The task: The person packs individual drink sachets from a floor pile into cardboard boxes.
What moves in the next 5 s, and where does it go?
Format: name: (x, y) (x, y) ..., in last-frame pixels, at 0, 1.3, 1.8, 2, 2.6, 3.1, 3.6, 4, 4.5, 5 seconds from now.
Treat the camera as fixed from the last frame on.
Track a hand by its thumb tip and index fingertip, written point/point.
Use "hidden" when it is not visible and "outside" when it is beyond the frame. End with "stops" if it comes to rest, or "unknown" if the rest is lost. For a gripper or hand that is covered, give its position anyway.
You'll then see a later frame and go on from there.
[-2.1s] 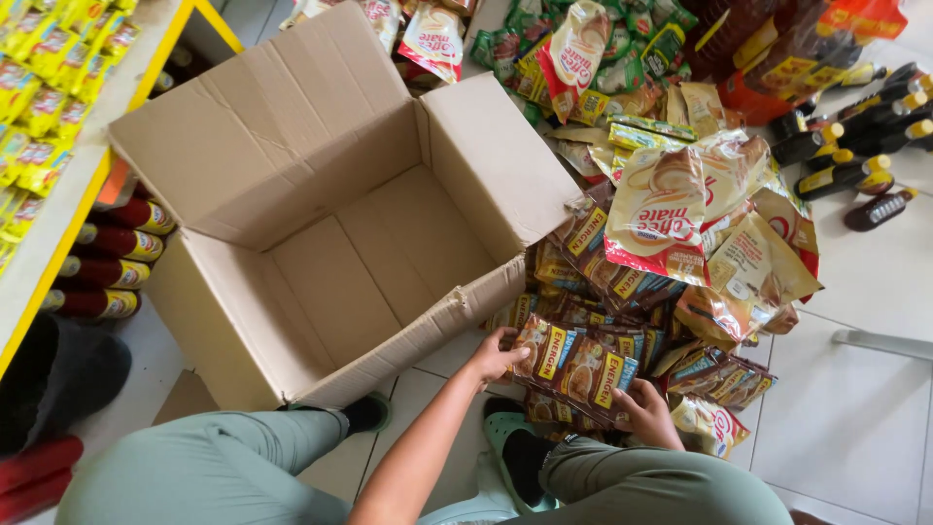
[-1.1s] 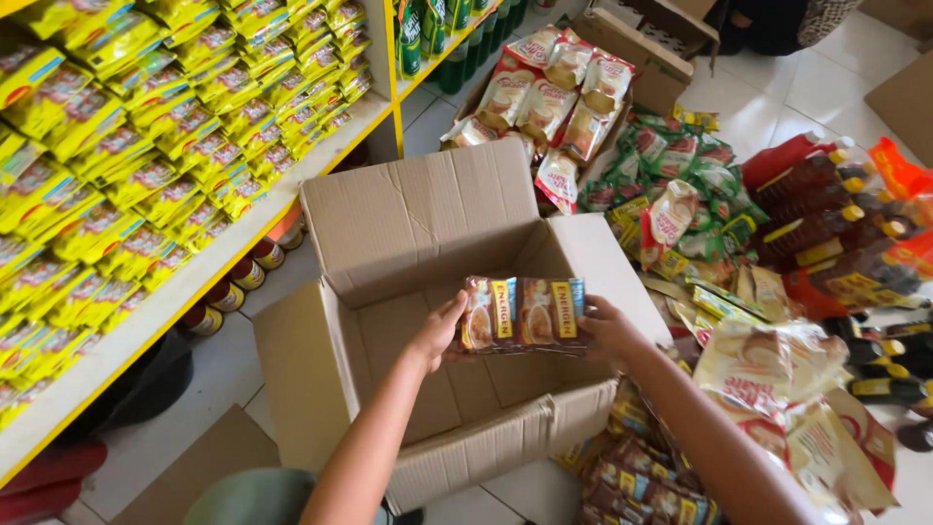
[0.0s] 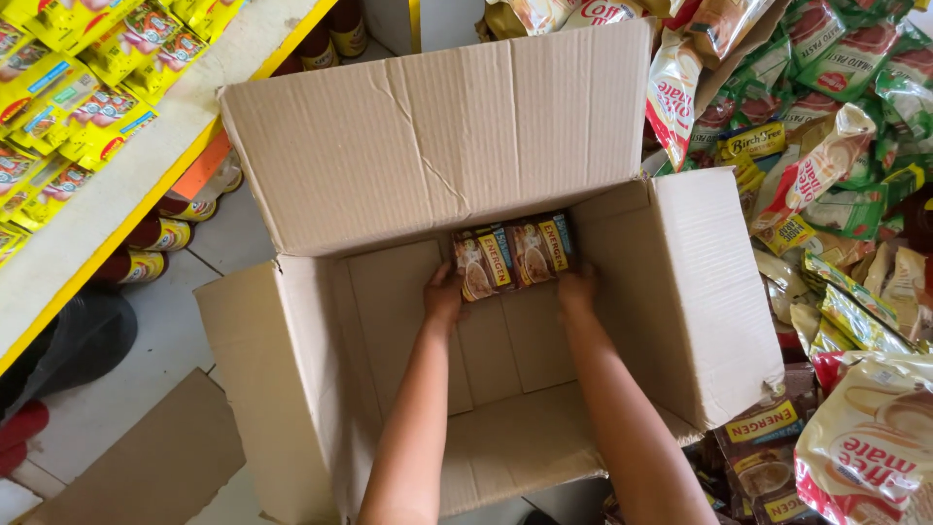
cream and red Coffee-mate pouch: (872, 445) (872, 445) (872, 445) (872, 445) (872, 445) (855, 405) (867, 404) (849, 375) (783, 262) (783, 262)
cream and red Coffee-mate pouch: outside outside outside outside outside outside outside outside (871, 399) (893, 359)
gold and orange creamer pouch: hidden hidden hidden hidden hidden hidden hidden hidden (854, 451) (904, 440)
left hand: (465, 270)/(453, 262) (477, 275)/(469, 276) (507, 285)/(479, 279) (524, 298)/(494, 287) (704, 476)/(694, 462) (697, 441)/(681, 394) (707, 421)/(695, 370) (705, 393)/(690, 350) (718, 394)/(690, 343) (724, 403)/(700, 349)
right hand: (559, 271)/(573, 256) (561, 274)/(561, 267) (585, 308)/(588, 294) (635, 362)/(630, 332) (754, 482)/(760, 456) (863, 491)/(867, 468) (911, 519)/(904, 502) (893, 476)/outside (828, 491)/(839, 468) (916, 496)/(917, 463)

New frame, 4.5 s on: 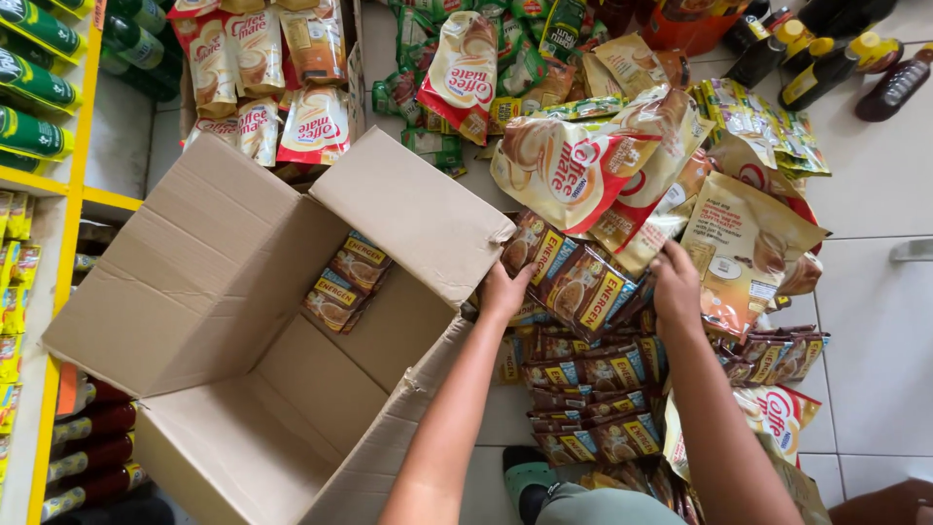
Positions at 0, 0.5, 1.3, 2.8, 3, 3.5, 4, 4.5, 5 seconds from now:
brown Energen sachet bundle: (569, 276) (575, 277) (602, 308) (604, 334) (606, 342) (574, 404) (457, 368) (378, 317) (409, 322)
cream and red Coffee-mate pouch: (647, 169) (602, 140) (610, 141) stops
gold and orange creamer pouch: (671, 214) (662, 183) (655, 199) stops
left hand: (534, 264)/(496, 246) (538, 267)/(502, 245) (565, 297)/(525, 269) (559, 314)/(556, 317) (551, 306)/(536, 316) (513, 416)/(518, 391) (386, 395)/(393, 342) (357, 353)/(356, 339) (394, 349)/(387, 335)
right hand: (654, 263)/(657, 238) (667, 222)/(668, 195) (628, 343)/(641, 334) (665, 334)/(651, 343) (660, 351)/(655, 344) (650, 380)/(644, 350) (529, 339)/(521, 305) (409, 281)/(398, 262) (435, 292)/(426, 277)

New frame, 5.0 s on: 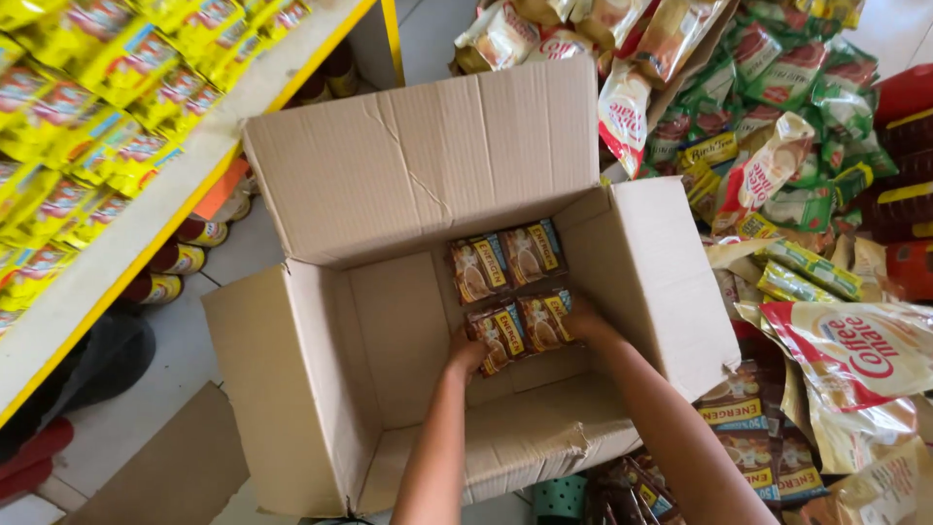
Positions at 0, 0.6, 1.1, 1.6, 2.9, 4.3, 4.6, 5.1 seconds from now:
brown Energen sachet bundle: (736, 426) (736, 426) (736, 426) (736, 426) (732, 431) (688, 453) (680, 462) (691, 484)
left hand: (491, 344)/(488, 323) (483, 335)/(476, 323) (476, 326)/(473, 324) (476, 323)/(474, 321) (769, 441)/(768, 412) (723, 415)/(707, 376) (706, 432)/(692, 398) (731, 477)/(717, 427)
right hand: (564, 322)/(560, 300) (558, 316)/(566, 299) (549, 333)/(555, 333) (550, 330)/(553, 328) (747, 514)/(746, 495) (768, 524)/(775, 524) (753, 521)/(778, 518) outside

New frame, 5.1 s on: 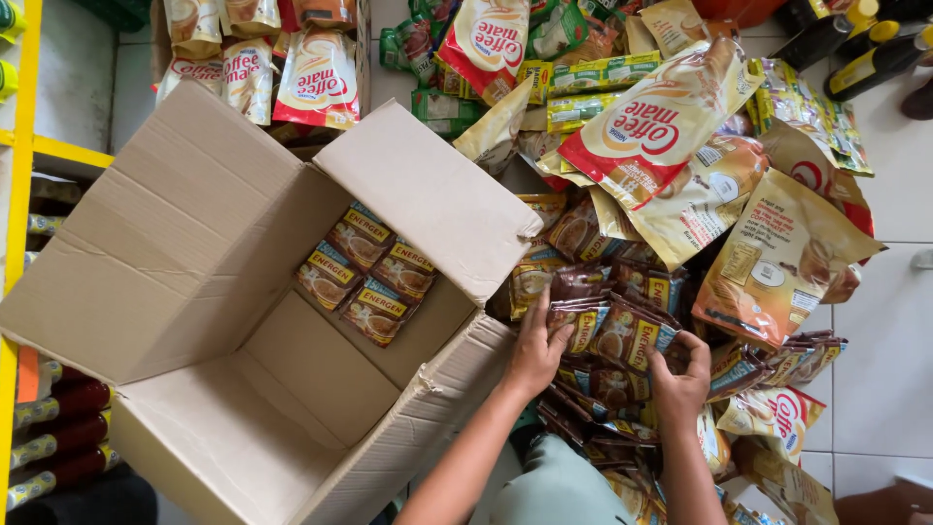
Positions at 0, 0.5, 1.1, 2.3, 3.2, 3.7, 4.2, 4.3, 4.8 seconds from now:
brown Energen sachet bundle: (612, 331) (624, 354) (605, 375) (580, 354) (440, 302) (474, 313) (464, 313) (460, 313) (444, 315)
left hand: (572, 325)/(547, 286) (576, 345)/(565, 313) (553, 392)/(540, 371) (529, 354)/(521, 352) (366, 333)/(391, 331) (422, 327)/(425, 329) (418, 329)/(417, 328) (415, 330)/(410, 331) (429, 355)/(428, 342)
right hand: (651, 348)/(675, 336) (677, 384)/(691, 365) (675, 397)/(676, 372) (601, 326)/(615, 296) (441, 251)/(450, 231) (476, 275)/(484, 269) (467, 271)/(462, 252) (463, 272)/(457, 253) (455, 310)/(467, 305)

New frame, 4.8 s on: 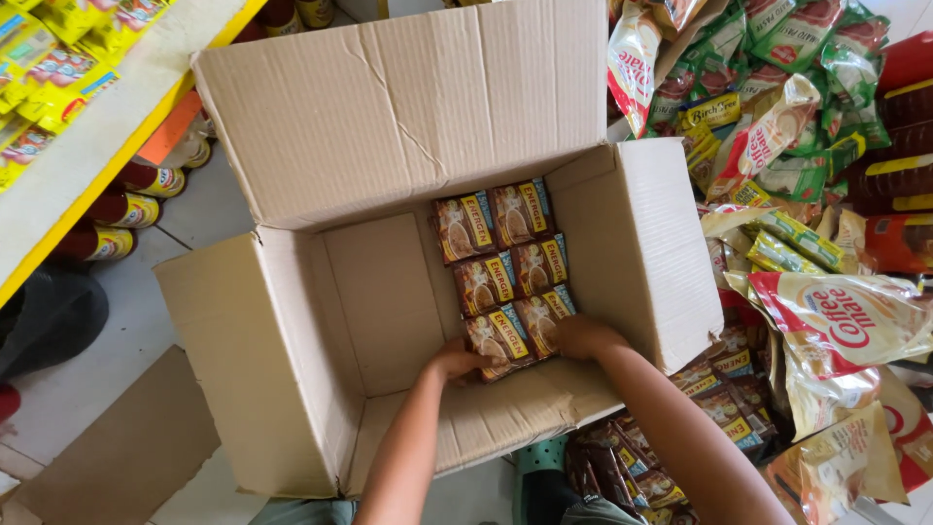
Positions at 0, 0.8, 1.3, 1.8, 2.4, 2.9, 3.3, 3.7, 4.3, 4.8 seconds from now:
brown Energen sachet bundle: (523, 331) (523, 328) (521, 323) (501, 323) stops
brown Energen sachet bundle: (722, 401) (722, 401) (722, 401) (722, 401) (701, 410) (718, 406) (711, 410) (710, 434) (701, 491) (477, 317)
left hand: (498, 362)/(487, 343) (505, 365)/(493, 308) (504, 349)/(523, 318) (609, 327)/(594, 287) (682, 392)/(677, 342) (719, 340)/(730, 323) (680, 342)/(681, 305) (698, 397)/(678, 363) (670, 443)/(654, 404) (401, 270)/(394, 268)
right hand: (557, 341)/(563, 341) (546, 335)/(553, 330) (543, 333)/(544, 325) (664, 397)/(652, 369) (707, 443)/(732, 440) (708, 427)/(740, 443) (727, 436)/(756, 442) (712, 451)/(721, 445) (722, 482)/(708, 463) (539, 327)/(540, 288)

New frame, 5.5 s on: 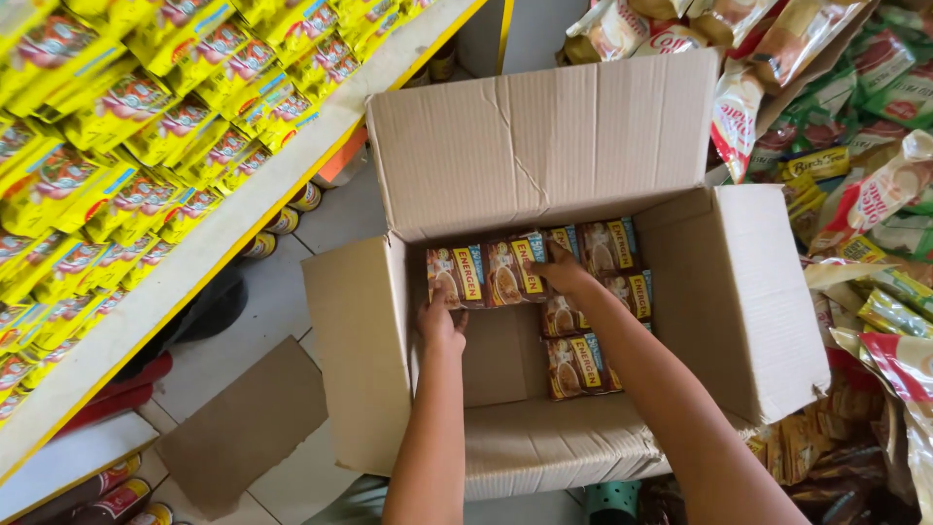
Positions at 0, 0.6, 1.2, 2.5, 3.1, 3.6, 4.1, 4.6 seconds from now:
left hand: (439, 283)/(436, 289) (436, 291)/(427, 288) (439, 301)/(438, 303) (433, 308)/(435, 309) (597, 311)/(589, 293) (701, 486)/(700, 476) (631, 504)/(648, 486) outside/(690, 511)
right hand: (525, 265)/(532, 249) (518, 274)/(520, 255) (518, 267)/(530, 244) (524, 296)/(512, 265) (739, 426)/(720, 372) outside outside outside

